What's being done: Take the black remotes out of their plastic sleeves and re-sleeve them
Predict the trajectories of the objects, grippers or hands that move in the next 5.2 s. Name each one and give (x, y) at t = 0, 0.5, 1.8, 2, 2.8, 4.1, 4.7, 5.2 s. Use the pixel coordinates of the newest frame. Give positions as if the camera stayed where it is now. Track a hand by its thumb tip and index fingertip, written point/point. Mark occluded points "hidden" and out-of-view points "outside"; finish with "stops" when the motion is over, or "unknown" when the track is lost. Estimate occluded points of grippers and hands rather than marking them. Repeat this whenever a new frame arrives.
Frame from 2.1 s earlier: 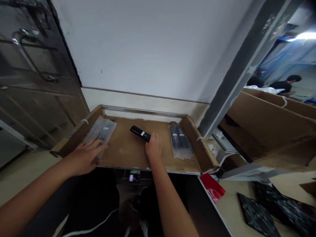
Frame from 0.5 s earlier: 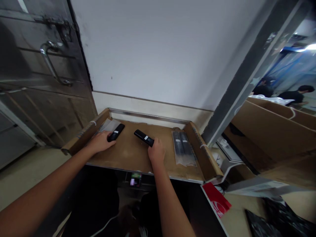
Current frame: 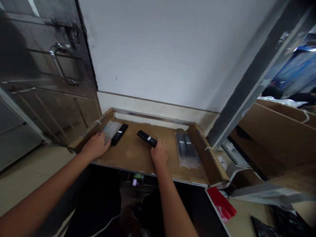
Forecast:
black remote with white label: (119, 134) (119, 134) (119, 134) (119, 134) (119, 133) (112, 133) stops
black remote with white label: (148, 138) (148, 139) (147, 139) (148, 138) (146, 138) (117, 133) stops
left hand: (111, 139)/(107, 134) (113, 130)/(112, 125) (100, 143)/(101, 145) (100, 148)/(104, 148) (123, 136)/(116, 136) (127, 153)/(127, 156) (128, 152)/(126, 157) (128, 151)/(125, 158)
right hand: (156, 146)/(156, 144) (157, 146)/(157, 144) (157, 146)/(157, 144) (157, 146)/(156, 143) (157, 146)/(156, 143) (125, 138)/(129, 138) (128, 136)/(128, 136) (173, 144)/(180, 142)

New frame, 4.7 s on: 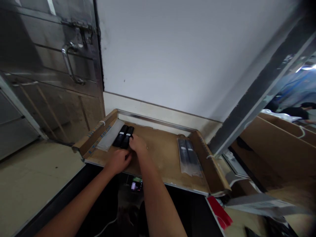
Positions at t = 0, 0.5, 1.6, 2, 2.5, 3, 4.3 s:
black remote with white label: (184, 151) (183, 149) (146, 155) (151, 146) (156, 147) (153, 147) (152, 146)
translucent plastic sleeve: (184, 155) (183, 153) (145, 153) (150, 144) (158, 140) (151, 138) (140, 121)
left hand: (131, 155)/(128, 159) (131, 154)/(127, 161) (134, 143)/(133, 152) (144, 134)/(139, 142) (161, 129)/(154, 136) (157, 126)/(148, 128) (142, 98)/(133, 101)
right hand: (131, 138)/(131, 138) (176, 150)/(182, 148) (145, 160)/(148, 157) (147, 152)/(151, 151) (149, 150)/(152, 150) (150, 151)/(153, 151) (151, 153)/(154, 149)

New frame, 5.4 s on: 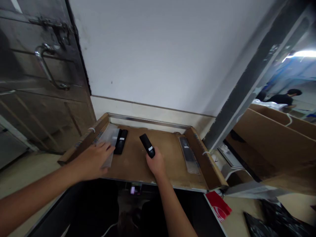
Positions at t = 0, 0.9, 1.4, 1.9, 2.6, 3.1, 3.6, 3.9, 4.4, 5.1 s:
black remote with white label: (149, 148) (151, 149) (149, 146) (127, 142) (129, 145) stops
black remote with white label: (187, 149) (187, 149) (187, 149) (187, 149) (183, 149) (148, 162) (150, 160) (151, 161) (157, 153) (158, 152)
translucent plastic sleeve: (111, 146) (105, 139) (100, 143) stops
translucent plastic sleeve: (189, 154) (189, 154) (189, 154) (189, 154) (183, 153) (149, 164) (152, 162) (151, 163) (157, 151) (132, 122)
left hand: (109, 159)/(116, 150) (116, 138)/(114, 131) (123, 154)/(122, 160) (127, 165)/(129, 166) (127, 164)/(125, 169) (130, 165)/(129, 163) (135, 162)/(136, 154) (136, 158)/(137, 153) (149, 142)/(153, 143) (120, 94)/(122, 89)
right hand: (149, 155)/(151, 150) (150, 154)/(151, 150) (146, 150)/(150, 146) (129, 142)/(130, 145) (177, 151)/(185, 148) (150, 169)/(151, 158) (151, 166)/(152, 156) (151, 167)/(153, 157) (155, 159)/(159, 150) (157, 156)/(162, 153)

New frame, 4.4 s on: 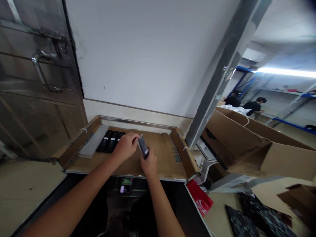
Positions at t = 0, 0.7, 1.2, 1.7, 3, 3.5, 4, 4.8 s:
translucent plastic sleeve: (143, 146) (121, 118) (122, 170) (120, 174) (107, 164) (93, 140) stops
left hand: (136, 138)/(140, 139) (112, 97)/(113, 94) (125, 134)/(129, 128) (134, 142)/(134, 143) (65, 182)/(71, 184) unknown
right hand: (143, 155)/(147, 148) (145, 153)/(149, 150) (135, 137)/(134, 142) (140, 143)/(137, 144) (104, 182)/(103, 191) (89, 152)/(87, 158) (131, 195)/(127, 203) (143, 150)/(146, 147)

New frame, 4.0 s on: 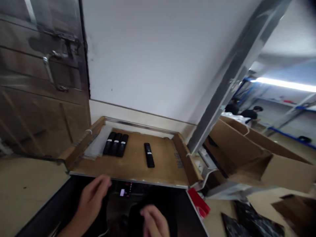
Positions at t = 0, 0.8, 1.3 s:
black remote with white label: (149, 155) (150, 152) (148, 148)
left hand: (112, 183)/(115, 190) (137, 165)/(133, 170) (136, 166)/(133, 172)
right hand: (142, 205)/(137, 212) (149, 156)/(152, 153) (147, 152)/(150, 149)

